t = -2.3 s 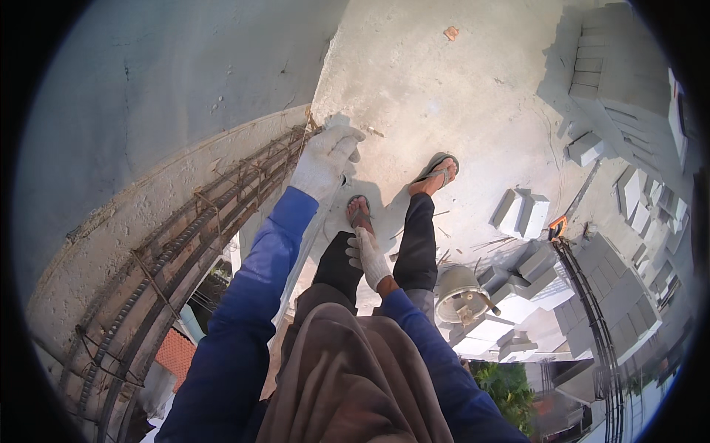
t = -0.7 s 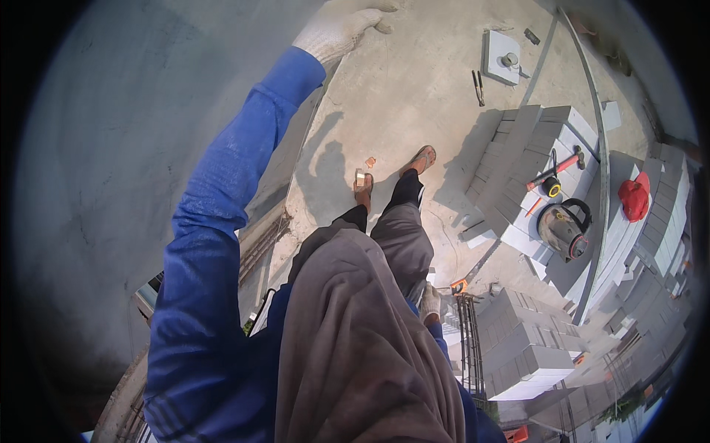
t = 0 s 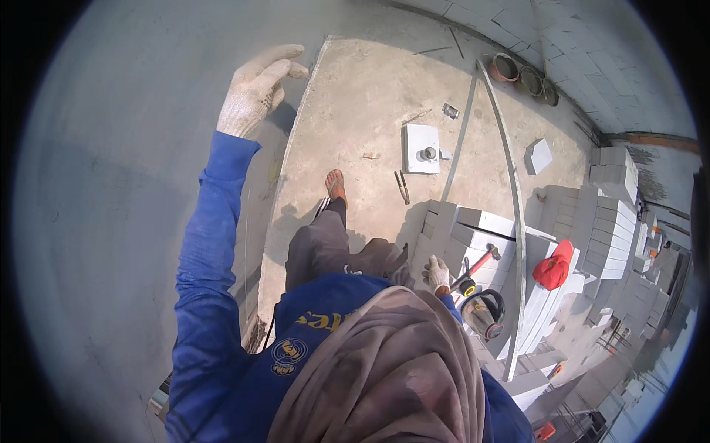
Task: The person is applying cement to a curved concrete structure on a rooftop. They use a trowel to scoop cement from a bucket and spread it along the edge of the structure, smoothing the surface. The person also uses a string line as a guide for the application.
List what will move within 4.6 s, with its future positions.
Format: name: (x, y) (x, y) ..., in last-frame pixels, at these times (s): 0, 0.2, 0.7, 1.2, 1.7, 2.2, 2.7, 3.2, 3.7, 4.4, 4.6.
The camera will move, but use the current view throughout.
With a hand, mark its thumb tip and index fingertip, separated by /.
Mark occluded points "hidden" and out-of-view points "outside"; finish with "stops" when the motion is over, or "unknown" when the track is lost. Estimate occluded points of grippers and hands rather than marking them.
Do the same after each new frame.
white string line: hidden hidden outside outside outside (379, 18) (363, 15) (371, 20) (371, 19) (358, 28) (357, 31)
small wooden string spool block: (369, 156) (385, 86) outside (390, 13) (390, 13) (390, 13) (390, 13) (383, 19) (384, 48) stops
left hand: (289, 60)/(299, 50) outside outside outside outside (375, 19)/(375, 22) (341, 16)/(341, 16) (349, 13)/(349, 13) (352, 3)/(351, 3) (343, 11)/(343, 12) (343, 17)/(342, 16)
right hand: (430, 258)/(428, 261) (428, 261)/(426, 265) (453, 148)/(451, 156) outside outside (376, 17)/(378, 19) (382, 17)/(383, 19) (383, 21)/(383, 15) (378, 10)/(376, 11) (369, 6)/(364, 3) (370, 8)/(364, 2)

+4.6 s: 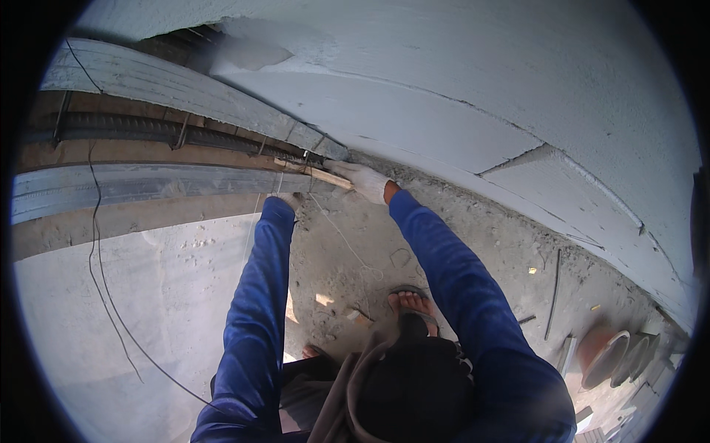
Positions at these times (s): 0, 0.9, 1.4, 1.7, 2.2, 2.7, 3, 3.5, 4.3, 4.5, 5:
white string line: (331, 221) (339, 219) hidden hidden hidden hidden hidden hidden (354, 239) (352, 251) (360, 257)
left hand: (302, 184)/(302, 178) (304, 155)/(309, 151) (314, 161)/(321, 159) (324, 163)/(328, 160) (330, 167)/(330, 160) (322, 167)/(324, 158) (312, 167)/(318, 159) (312, 166)/(320, 161) (328, 206)/(332, 203) (329, 214)/(331, 207) (357, 232)/(361, 225)
right hand: (337, 189)/(329, 162) (354, 216)/(356, 206) (374, 218)/(379, 204) (363, 197)/(372, 183) (367, 213)/(371, 200) (361, 225)/(364, 215) (366, 210)/(371, 204) (375, 210)/(380, 203) (418, 248)/(428, 244) (404, 240)/(414, 238) (366, 227)/(367, 230)

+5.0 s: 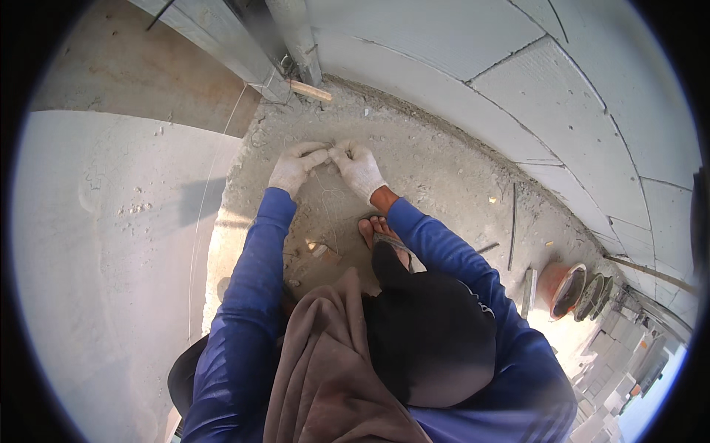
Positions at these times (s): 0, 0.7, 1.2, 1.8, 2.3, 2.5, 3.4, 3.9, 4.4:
white string line: (327, 183) (334, 167) (305, 150) (302, 152) (278, 140) (284, 145) (307, 156) (311, 166) (307, 175)
left hand: (327, 153)/(327, 150) (322, 165)/(324, 159) (277, 146)/(276, 138) (254, 134)/(255, 125) (248, 114)/(258, 117) (251, 114)/(261, 115) (273, 102)/(275, 96) (273, 98)/(275, 83) (281, 100)/(285, 84)
right hand: (334, 150)/(334, 154) (350, 171)/(347, 174) (343, 131)/(339, 132) (334, 130)/(328, 131) (316, 105)/(310, 106) (316, 111)/(310, 113) (318, 96)/(321, 92) (334, 90)/(333, 88) (334, 94)/(335, 90)

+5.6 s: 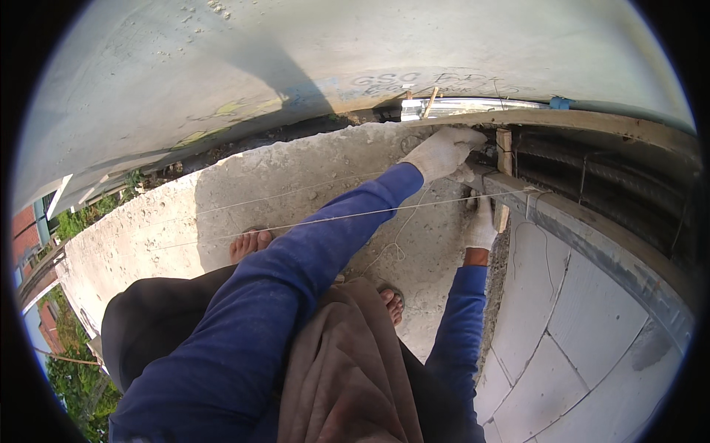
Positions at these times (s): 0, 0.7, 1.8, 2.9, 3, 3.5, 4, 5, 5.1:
white string line: (413, 213) (413, 215) (413, 218) (413, 208) (413, 210) (408, 218) (405, 225) (420, 214) (417, 212)
left hand: (465, 156)/(481, 141) (472, 156)/(485, 139) (473, 165)/(483, 136) (479, 160)/(486, 156) (481, 163)/(486, 159) (479, 167)/(490, 166) (480, 163)/(487, 162) (482, 146)/(484, 147) (482, 146)/(482, 146)
right hand: (480, 193)/(484, 188) (481, 193)/(485, 187) (481, 190)/(479, 187) (497, 191)/(492, 200) (496, 191)/(491, 199) (501, 192)/(494, 201) (505, 190)/(497, 198) (493, 207)/(485, 207) (487, 213)/(481, 215)

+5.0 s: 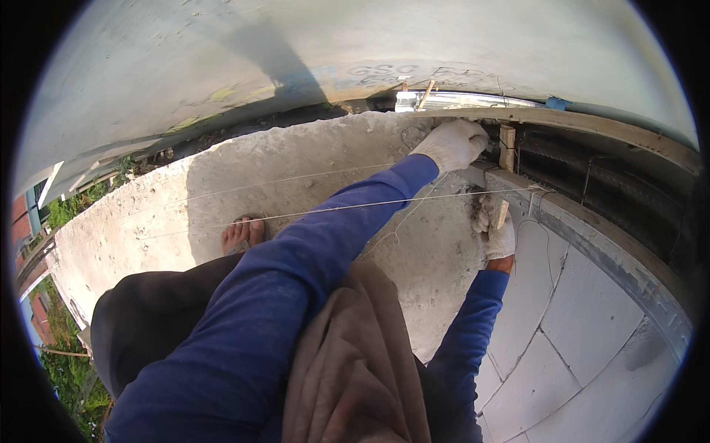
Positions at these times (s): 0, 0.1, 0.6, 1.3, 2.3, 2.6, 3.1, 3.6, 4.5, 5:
white string line: (417, 206) (414, 204) (440, 177) (465, 197) (457, 191) (459, 194) (449, 217) (450, 230) (467, 222) (456, 223)
left hand: (483, 141)/(484, 142) (483, 140)/(483, 140) (456, 239)/(459, 227) (466, 221)/(465, 221) (449, 211)/(452, 207) (454, 220)/(455, 218) (445, 223)/(446, 217) (473, 178)/(474, 173) (478, 186)/(482, 178) (474, 196)/(477, 191)
right hand: (490, 202)/(481, 202) (484, 208)/(477, 210) (469, 252)/(463, 247) (451, 254)/(445, 252) (460, 244)/(452, 240) (471, 257)/(469, 251) (478, 191)/(467, 182) (482, 198)/(473, 191) (468, 247)/(458, 240) (442, 251)/(441, 243)

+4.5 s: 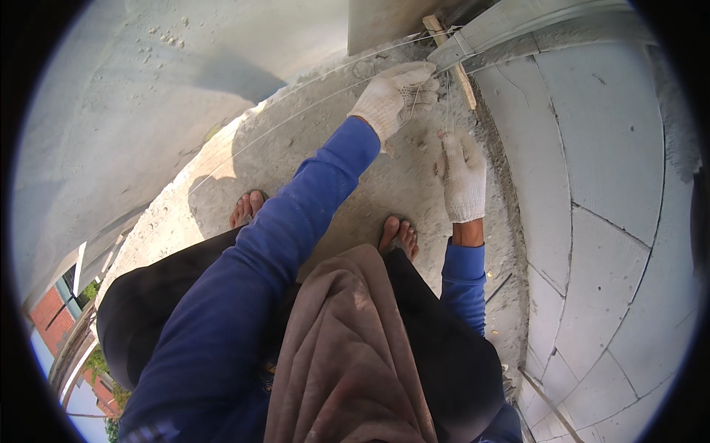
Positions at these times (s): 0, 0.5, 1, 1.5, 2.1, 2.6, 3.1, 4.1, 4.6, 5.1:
white string line: (435, 111) (433, 124) (440, 110) (419, 81) (406, 92) (406, 99) (417, 94) (400, 107) (413, 118) (435, 92)
left hand: (424, 71)/(431, 69) (435, 91)/(440, 89) (439, 97)/(441, 99) (428, 102)/(431, 104) (394, 67)/(388, 61) (399, 64)/(392, 62) (406, 58)/(404, 57) (389, 62)/(381, 62) (412, 82)/(409, 75) (433, 101)/(432, 104)
right hand: (448, 134)/(438, 135) (431, 155)/(429, 151) (450, 134)/(452, 129) (443, 77)/(434, 78) (439, 78)/(433, 83) (439, 90)/(431, 93) (449, 89)/(441, 81) (429, 92)/(423, 91) (433, 101)/(432, 97) (409, 150)/(413, 148)

